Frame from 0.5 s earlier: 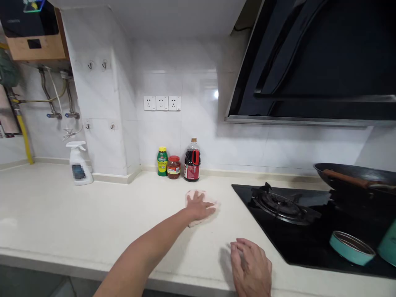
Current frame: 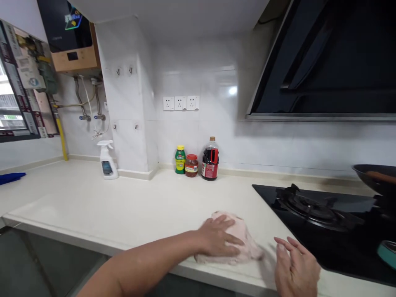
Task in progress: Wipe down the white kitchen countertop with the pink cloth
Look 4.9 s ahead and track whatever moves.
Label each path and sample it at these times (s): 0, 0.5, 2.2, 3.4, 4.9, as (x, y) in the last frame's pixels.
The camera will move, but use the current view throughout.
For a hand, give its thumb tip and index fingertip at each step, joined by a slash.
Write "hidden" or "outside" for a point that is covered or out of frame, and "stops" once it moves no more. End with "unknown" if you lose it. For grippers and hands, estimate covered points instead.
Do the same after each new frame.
pink cloth: (231, 238) (139, 206) hidden (156, 243) (239, 266)
left hand: (243, 255)/(244, 244) (149, 201)/(147, 199) unknown
right hand: (280, 247)/(275, 242) (267, 247)/(263, 242) (270, 252)/(263, 245) (143, 266)/(133, 246) (238, 295)/(233, 257)

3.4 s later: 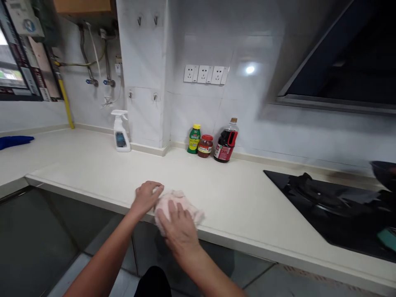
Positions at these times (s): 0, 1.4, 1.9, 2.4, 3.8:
pink cloth: (178, 211) (256, 234) (345, 259) (377, 270) hidden
right hand: (166, 229)/(158, 212) (251, 255)/(253, 227) (335, 277)/(345, 257) (354, 279)/(358, 256) unknown

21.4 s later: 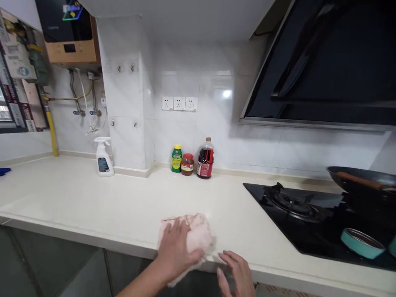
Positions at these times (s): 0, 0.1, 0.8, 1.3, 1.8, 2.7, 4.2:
pink cloth: (187, 243) (201, 246) (208, 254) (244, 254) (293, 259) (173, 225) (253, 234)
left hand: (199, 252)/(190, 226) (215, 263)/(205, 231) (147, 218)/(148, 210) (136, 219)/(137, 216) (137, 216)/(137, 214) stops
right hand: (221, 269)/(220, 256) (226, 270)/(226, 258) (202, 255)/(209, 237) (253, 279)/(242, 260) (286, 272)/(283, 249) (164, 245)/(165, 216) (274, 230)/(266, 215)

